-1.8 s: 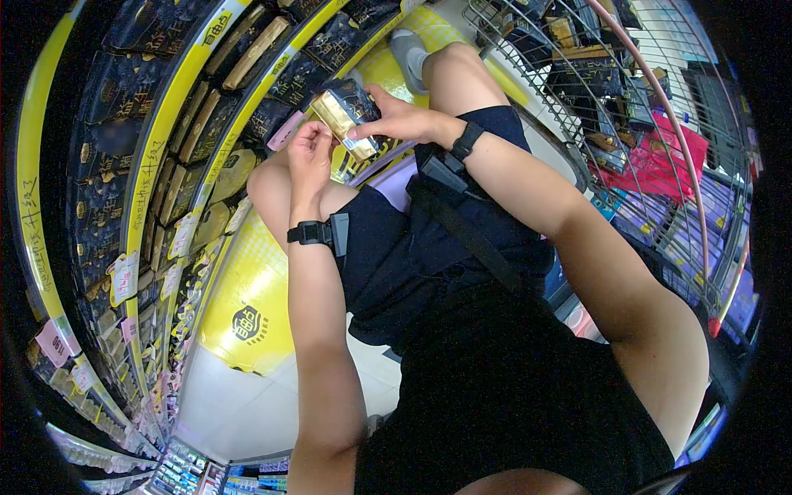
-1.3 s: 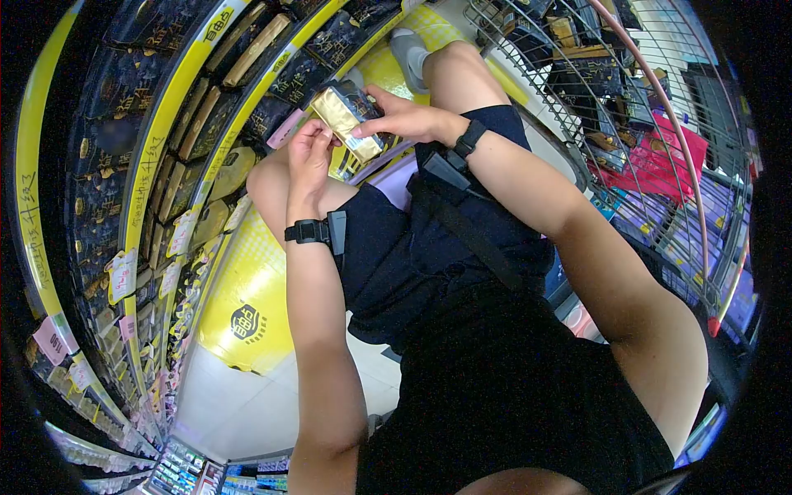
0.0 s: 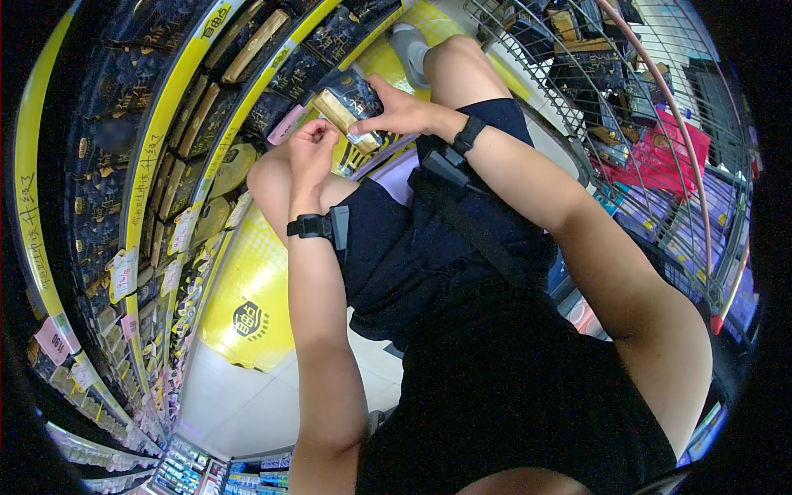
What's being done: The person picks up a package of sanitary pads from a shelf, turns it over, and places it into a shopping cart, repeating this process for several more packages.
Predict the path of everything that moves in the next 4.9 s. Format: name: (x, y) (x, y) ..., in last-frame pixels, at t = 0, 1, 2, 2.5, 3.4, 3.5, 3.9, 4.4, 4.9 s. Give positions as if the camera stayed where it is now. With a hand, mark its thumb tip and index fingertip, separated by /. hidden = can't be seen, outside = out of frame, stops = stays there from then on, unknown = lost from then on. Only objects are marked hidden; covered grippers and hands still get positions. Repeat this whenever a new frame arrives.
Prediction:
right hand: (352, 132)/(361, 87) (356, 126)/(353, 102) (353, 130)/(361, 83) (355, 129)/(354, 91) (354, 128)/(367, 77) (354, 129)/(365, 76) (350, 117)/(364, 78) (352, 125)/(358, 74) (351, 107)/(352, 84)

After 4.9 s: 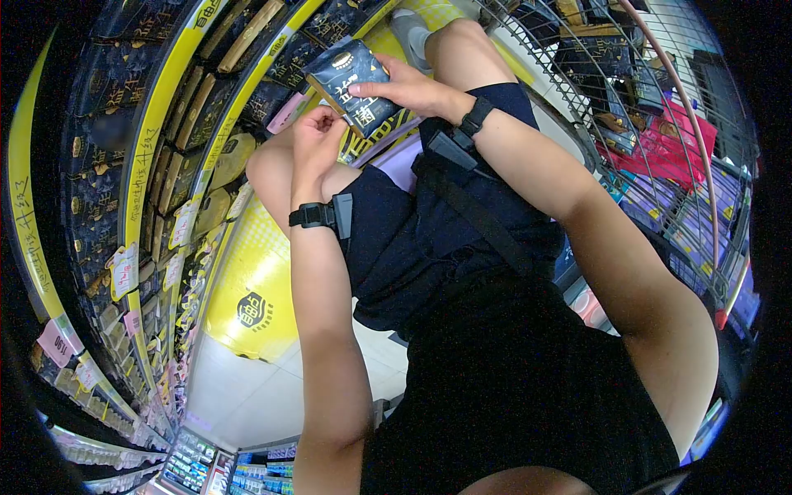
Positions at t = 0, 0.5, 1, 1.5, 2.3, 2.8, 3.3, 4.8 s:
navy and gold sanitary pad package: (353, 87) (351, 86) (348, 100) (340, 102) (329, 107) (334, 110) (340, 112) (342, 112)
left hand: (344, 119)/(343, 120) (329, 103)/(324, 102) (340, 107)/(329, 88) (336, 105)/(327, 87) (325, 106)/(325, 95) (326, 115)/(323, 100) (332, 118)/(333, 100) (334, 120)/(331, 101)
right hand: (351, 92)/(351, 69) (353, 87)/(358, 64) (350, 94)/(344, 76) (350, 93)/(345, 78) (356, 86)/(354, 86) (357, 78)/(355, 82) (364, 78)/(361, 83) (363, 69)/(359, 74)

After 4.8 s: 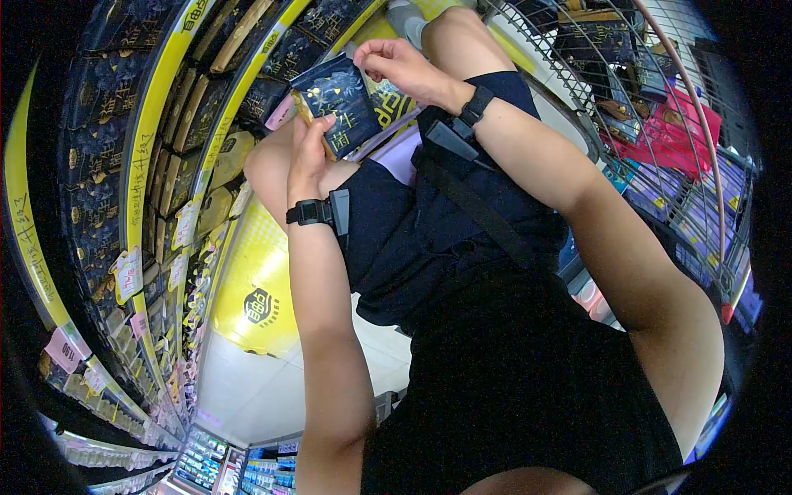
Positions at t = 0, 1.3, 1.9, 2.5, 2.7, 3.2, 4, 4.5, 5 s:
navy and gold sanitary pad package: (337, 106) (330, 102) (329, 93) (332, 103) (331, 104) (355, 98) hidden hidden hidden
left hand: (329, 116)/(326, 96) (319, 112)/(319, 93) (314, 94)/(306, 84) (325, 100)/(326, 87) (320, 98)/(332, 87) (323, 101)/(335, 93) (318, 103)/(324, 100) (306, 106)/(312, 101) (308, 102)/(312, 94)
right hand: (356, 63)/(352, 67) (348, 75)/(350, 73) (346, 109)/(341, 89) (347, 97)/(350, 91) (346, 99)/(347, 85) (364, 125)/(354, 81) unknown

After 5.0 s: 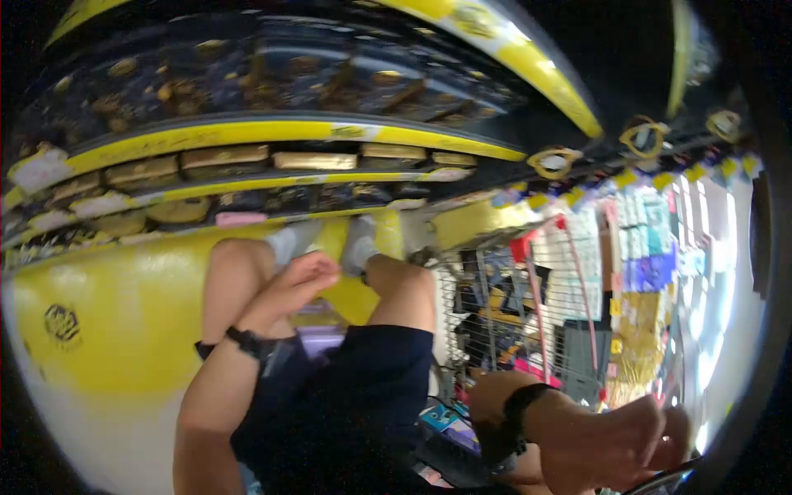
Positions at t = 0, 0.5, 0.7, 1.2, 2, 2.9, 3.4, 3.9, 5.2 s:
navy and gold sanitary pad package: hidden hidden hidden hidden (523, 118) (323, 297) (318, 274) (317, 273) (333, 280)
left hand: (335, 278)/(338, 273) (346, 278)/(347, 271) (351, 280)/(352, 273) (347, 288)/(351, 282) (347, 291)/(347, 284) (329, 290)/(331, 287) (310, 250)/(309, 248) (322, 259)/(310, 244) (325, 278)/(321, 278)

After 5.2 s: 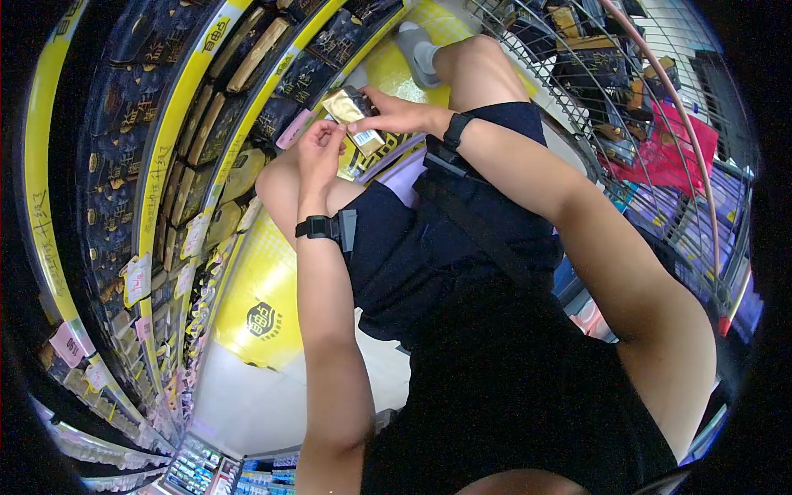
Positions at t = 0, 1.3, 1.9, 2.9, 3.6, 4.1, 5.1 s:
right hand: (351, 128)/(359, 98) (357, 123)/(355, 98) (365, 145)/(368, 102) (364, 143)/(368, 106) (361, 146)/(359, 105) (358, 123)/(361, 108) (359, 137)/(365, 98)

